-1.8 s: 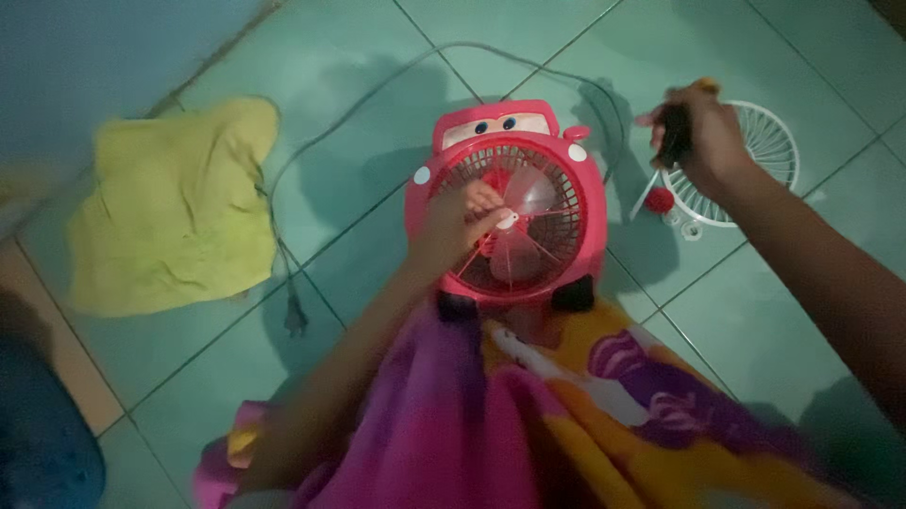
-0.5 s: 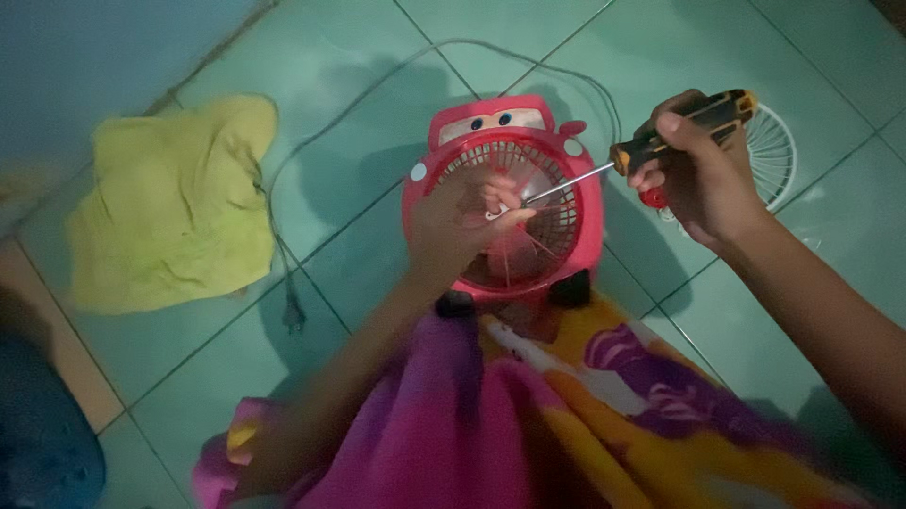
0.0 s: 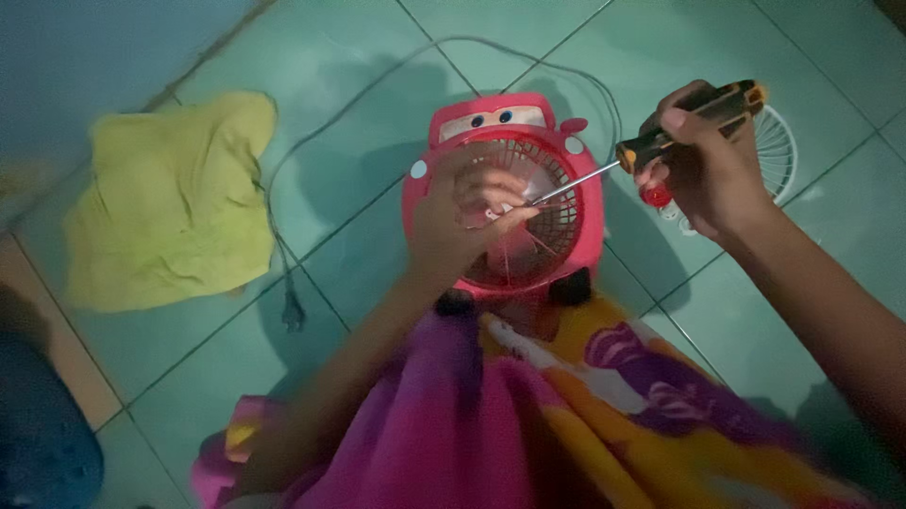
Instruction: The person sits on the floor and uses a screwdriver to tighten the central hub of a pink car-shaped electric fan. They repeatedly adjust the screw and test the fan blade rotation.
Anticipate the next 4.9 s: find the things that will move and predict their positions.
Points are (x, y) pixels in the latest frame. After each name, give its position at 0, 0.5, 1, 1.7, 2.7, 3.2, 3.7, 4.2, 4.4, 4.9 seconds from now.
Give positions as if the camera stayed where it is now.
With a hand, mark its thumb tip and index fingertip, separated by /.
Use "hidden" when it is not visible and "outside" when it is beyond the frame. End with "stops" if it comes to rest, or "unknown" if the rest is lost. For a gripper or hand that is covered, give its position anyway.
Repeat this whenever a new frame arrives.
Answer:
black and orange screwdriver: (657, 141) (659, 143) (640, 162) (651, 163) (593, 171) (589, 177) (588, 187) (553, 158) (556, 165) (544, 171)
left hand: (527, 215)/(495, 156) (530, 219)/(519, 199) (515, 223)/(519, 183) (511, 247)/(504, 134) (510, 239)/(515, 212) (513, 234)/(516, 213) (512, 234)/(517, 210) (471, 242)/(453, 177) (453, 239)/(425, 175) (455, 233)/(433, 168)
right hand: (670, 113)/(663, 128) (662, 121)/(659, 126) (621, 143)/(624, 152) (645, 142)/(643, 152) (568, 174)/(583, 165) (560, 186)/(580, 171) (556, 205)/(575, 180) (556, 172)/(539, 138) (576, 172)/(553, 129) (517, 166)/(544, 126)

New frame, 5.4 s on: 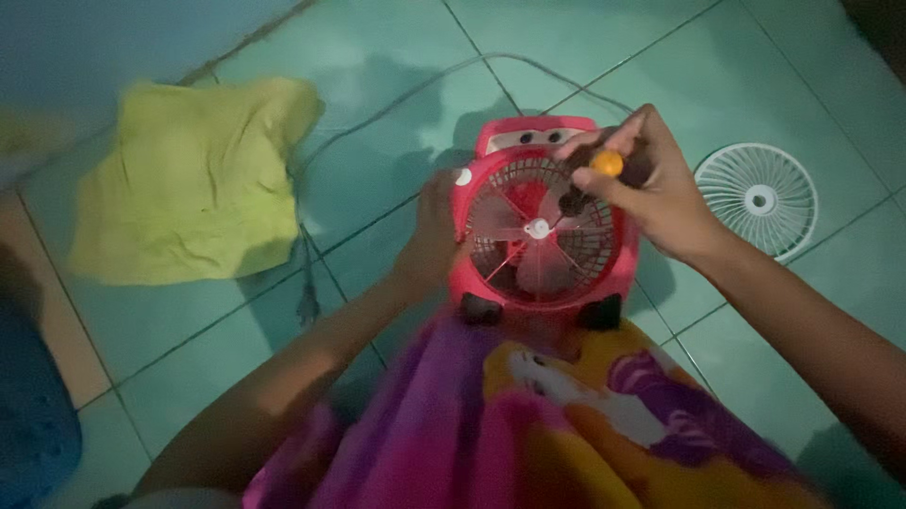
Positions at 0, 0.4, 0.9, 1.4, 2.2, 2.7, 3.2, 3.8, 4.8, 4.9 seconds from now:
black and orange screwdriver: (585, 187) (576, 187) (578, 192) (575, 186) (558, 191) (579, 198) (574, 201) (564, 197) (570, 203) (577, 202)
left hand: (473, 237)/(451, 171) (471, 236)/(452, 179) (474, 234)/(460, 177) (471, 232)/(455, 179) (470, 236)/(457, 178) (470, 232)/(449, 169) (471, 235)/(466, 176) (471, 237)/(467, 180) stops
right hand: (590, 177)/(612, 155) (588, 153)/(552, 154) (549, 193)/(569, 175) (571, 187)/(568, 165) (566, 183)/(545, 166) (556, 218)/(549, 186) (578, 221)/(566, 190) (568, 207)/(581, 187) (568, 221)/(579, 206) (572, 208)/(619, 205)

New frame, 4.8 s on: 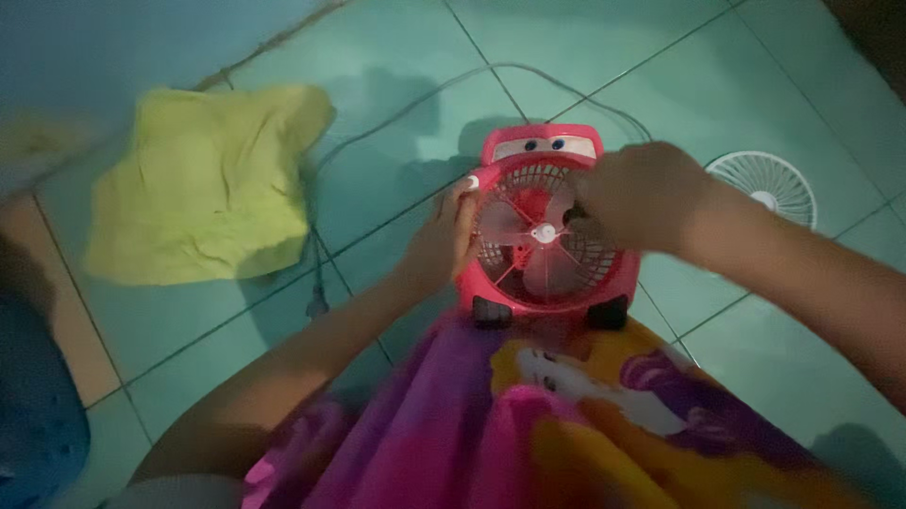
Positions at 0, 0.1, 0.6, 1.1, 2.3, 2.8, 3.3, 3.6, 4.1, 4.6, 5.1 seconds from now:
black and orange screwdriver: (578, 211) (585, 210) (578, 210) (581, 213) (585, 215) (585, 215) (590, 213) (601, 216) (580, 209) (576, 223) (572, 209)
right hand: (576, 228)/(587, 213) (580, 215)/(627, 212) (593, 207)/(587, 183) (571, 210)/(629, 192) (591, 225)/(605, 212) (587, 236)/(588, 196) (601, 217)/(618, 204) (608, 224)/(603, 170) (570, 191)/(619, 184) (597, 243)/(578, 201) (550, 214)/(597, 210)

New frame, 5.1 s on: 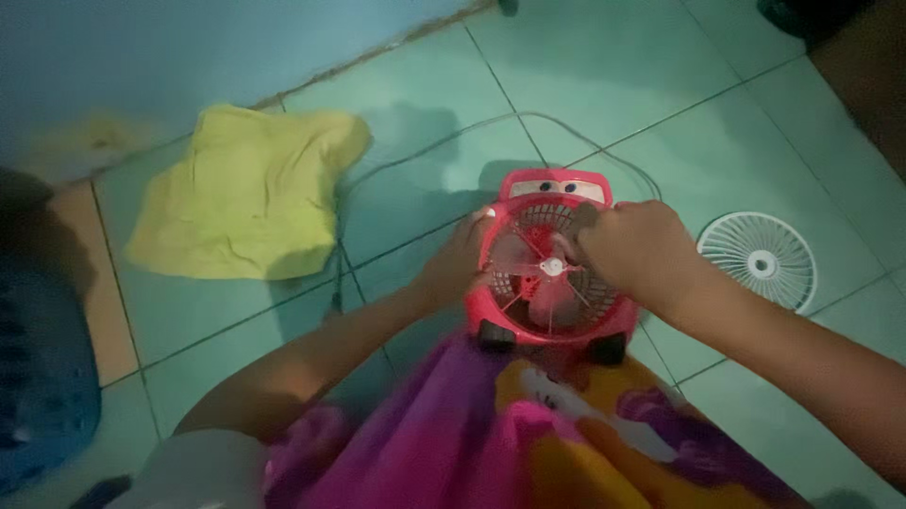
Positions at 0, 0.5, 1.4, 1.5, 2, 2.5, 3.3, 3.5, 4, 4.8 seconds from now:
black and orange screwdriver: (585, 243) (586, 254) (589, 245) (593, 247) (596, 251) (599, 253) (590, 250) (581, 248) (586, 246) (620, 231)
left hand: (495, 269)/(492, 212) (495, 271)/(486, 215) (489, 270)/(490, 214) (490, 270)/(483, 213) (487, 276)/(489, 211) (489, 272)/(488, 211) (498, 282)/(491, 211) (495, 273)/(489, 211) (498, 277)/(495, 213) (645, 245)/(630, 192)
right hand: (564, 246)/(607, 246) (598, 269)/(593, 218) (567, 249)/(606, 238) (566, 250)/(594, 219) (606, 258)/(625, 221) (614, 258)/(598, 226) (577, 251)/(616, 245) (589, 256)/(568, 200) (569, 247)/(608, 224) (653, 171)/(628, 160)

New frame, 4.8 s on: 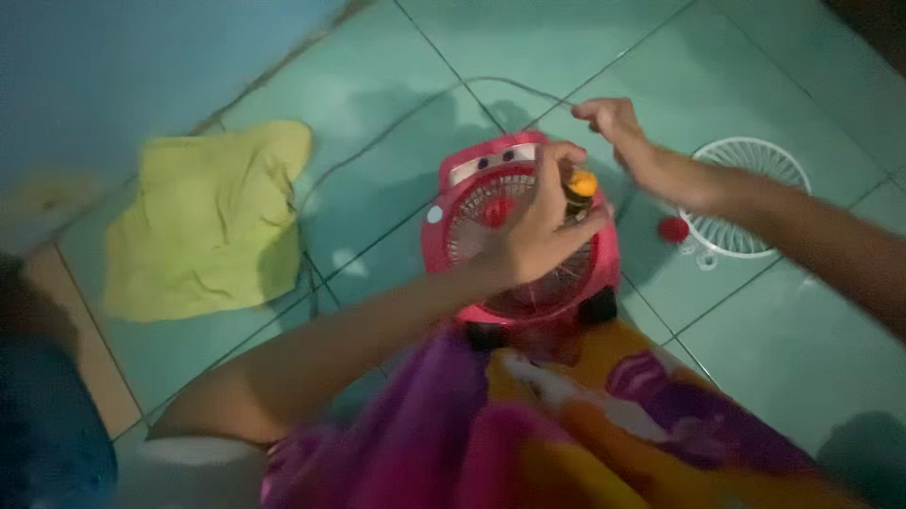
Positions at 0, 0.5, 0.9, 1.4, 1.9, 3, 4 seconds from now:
black and orange screwdriver: (576, 201) (530, 199) (516, 217) (542, 218) (532, 216) (514, 211) (537, 223)
pink car-shaped electric fan: (520, 240) (514, 245) (512, 243) (507, 242) (511, 250) (501, 241) (488, 248)
left hand: (605, 212)/(580, 158) (568, 200)/(544, 177) (543, 231)/(510, 184) (592, 220)/(553, 183) (570, 222)/(541, 199) (550, 203)/(511, 180) (432, 215)/(415, 179)
right hand: (600, 131)/(579, 120) (553, 202)/(566, 153) (573, 224)/(589, 181) (570, 229)/(575, 189) (577, 237)/(595, 192) (560, 225)/(580, 188) (504, 231)/(522, 209)

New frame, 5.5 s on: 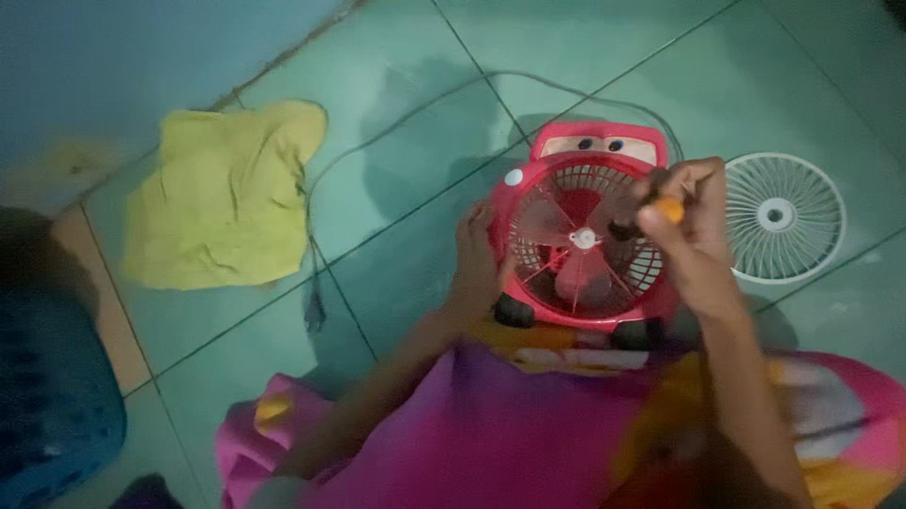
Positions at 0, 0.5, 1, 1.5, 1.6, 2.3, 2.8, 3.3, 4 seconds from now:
black and orange screwdriver: (644, 221) (644, 224) (670, 193) (647, 192) (652, 190) (693, 231) (659, 217) (628, 199) (627, 211)
pink car-shaped electric fan: (586, 235) (592, 233) (632, 224) (632, 224) (632, 224) (592, 237) (599, 236) (589, 233) (601, 239)
left hand: (512, 251)/(487, 209) (518, 245)/(497, 202) (692, 214)/(701, 170) (697, 201)/(677, 156) (690, 207)/(670, 145) (737, 247)/(721, 203) (691, 249)/(688, 196) (651, 208)/(654, 188) (662, 200)/(666, 143)
right hand: (649, 212)/(665, 190) (612, 219)/(657, 195) (685, 205)/(696, 172) (697, 225)/(750, 182) (691, 231)/(751, 194) (651, 254)/(681, 204) (656, 254)/(688, 205) (654, 261)/(688, 205) (645, 228)/(645, 167)

